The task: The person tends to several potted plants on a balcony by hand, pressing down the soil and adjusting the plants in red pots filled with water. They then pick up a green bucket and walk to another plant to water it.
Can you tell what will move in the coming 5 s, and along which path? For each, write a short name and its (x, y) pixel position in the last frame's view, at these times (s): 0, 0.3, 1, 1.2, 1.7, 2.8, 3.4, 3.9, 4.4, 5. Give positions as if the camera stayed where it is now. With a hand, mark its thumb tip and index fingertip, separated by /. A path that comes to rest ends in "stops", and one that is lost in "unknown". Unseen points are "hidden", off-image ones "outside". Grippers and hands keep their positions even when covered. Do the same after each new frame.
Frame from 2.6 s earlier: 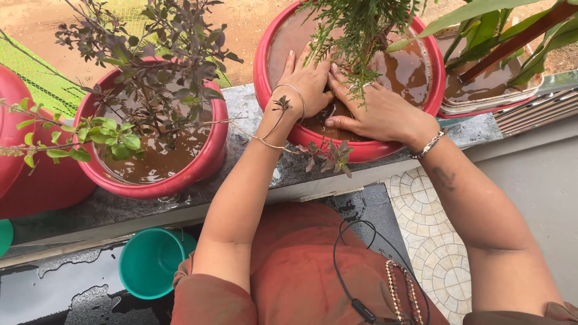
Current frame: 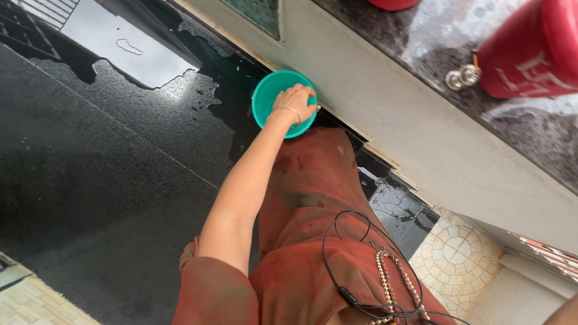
green plastic bucket: (284, 104) (284, 104) (284, 104) (277, 96) (147, 73) outside outside outside outside outside
left hand: (315, 108)/(312, 95) (305, 99)/(304, 90) (272, 119)/(269, 102) (250, 127)/(246, 113) (148, 84)/(141, 64) outside outside outside outside outside

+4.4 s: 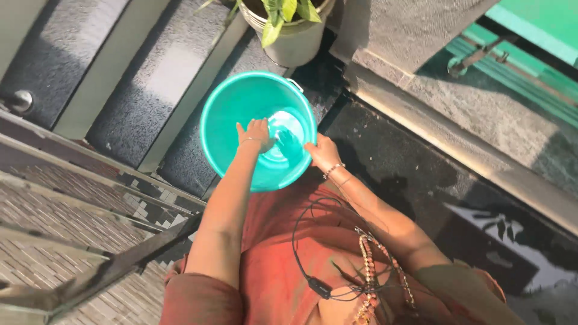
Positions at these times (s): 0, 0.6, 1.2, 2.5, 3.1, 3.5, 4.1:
green plastic bucket: (259, 131) (181, 78) (140, 32) (147, 22) (162, 31) (150, 29) (148, 29)
left hand: (276, 141)/(264, 119) (238, 100)/(225, 81) (203, 81)/(195, 69) (189, 62)/(189, 48) (197, 52)/(193, 52) (197, 56)/(193, 55) (204, 56)/(203, 30)
right hand: (306, 145)/(306, 143) (230, 89)/(234, 82) (184, 50)/(192, 48) (181, 21)/(193, 16) (194, 33)/(205, 23) (180, 24)/(192, 13) (242, 44)/(243, 35)

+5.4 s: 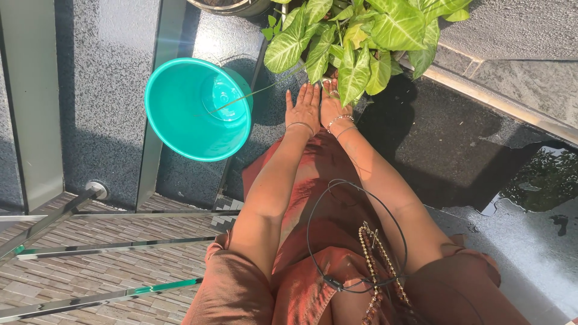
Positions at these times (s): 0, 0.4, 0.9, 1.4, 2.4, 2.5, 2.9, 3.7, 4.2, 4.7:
green plastic bucket: (199, 109) (199, 109) (199, 109) (199, 109) (199, 109) (199, 109) (204, 112) (271, 122) (271, 133) (342, 166)
left hand: (315, 114)/(315, 85) (317, 98)/(320, 77) (316, 97)/(318, 79) (315, 96)/(317, 79) (264, 129)/(239, 100) (262, 130)/(241, 106) (255, 136)/(253, 127) (283, 170)/(285, 164) (315, 173)/(311, 149) (389, 186)/(377, 170)
right hand: (324, 102)/(326, 78) (319, 101)/(324, 79) (321, 106)/(324, 77) (322, 104)/(319, 72) (361, 62)/(363, 41) (359, 69)/(361, 52) (308, 116)/(309, 86) (305, 142)/(324, 124) (315, 145)/(324, 128) (388, 171)/(395, 161)

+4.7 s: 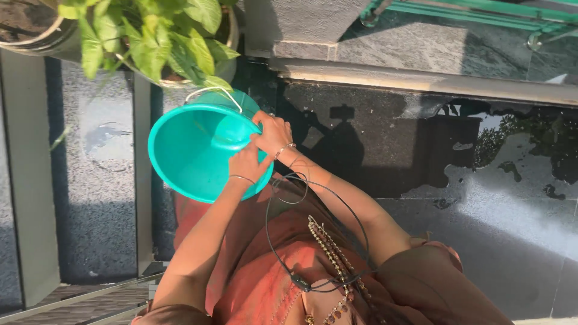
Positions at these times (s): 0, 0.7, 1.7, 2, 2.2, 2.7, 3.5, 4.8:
green plastic bucket: (210, 147) (545, 147) outside outside outside outside outside (440, 269)
green plastic mug: hidden hidden hidden hidden outside outside outside (430, 281)
left hand: (272, 154)/(257, 144) (498, 158)/(500, 137) outside outside outside outside outside (488, 284)/(453, 275)
right hand: (256, 135)/(258, 122) (559, 182)/(561, 179) outside outside outside outside outside (461, 223)/(454, 217)

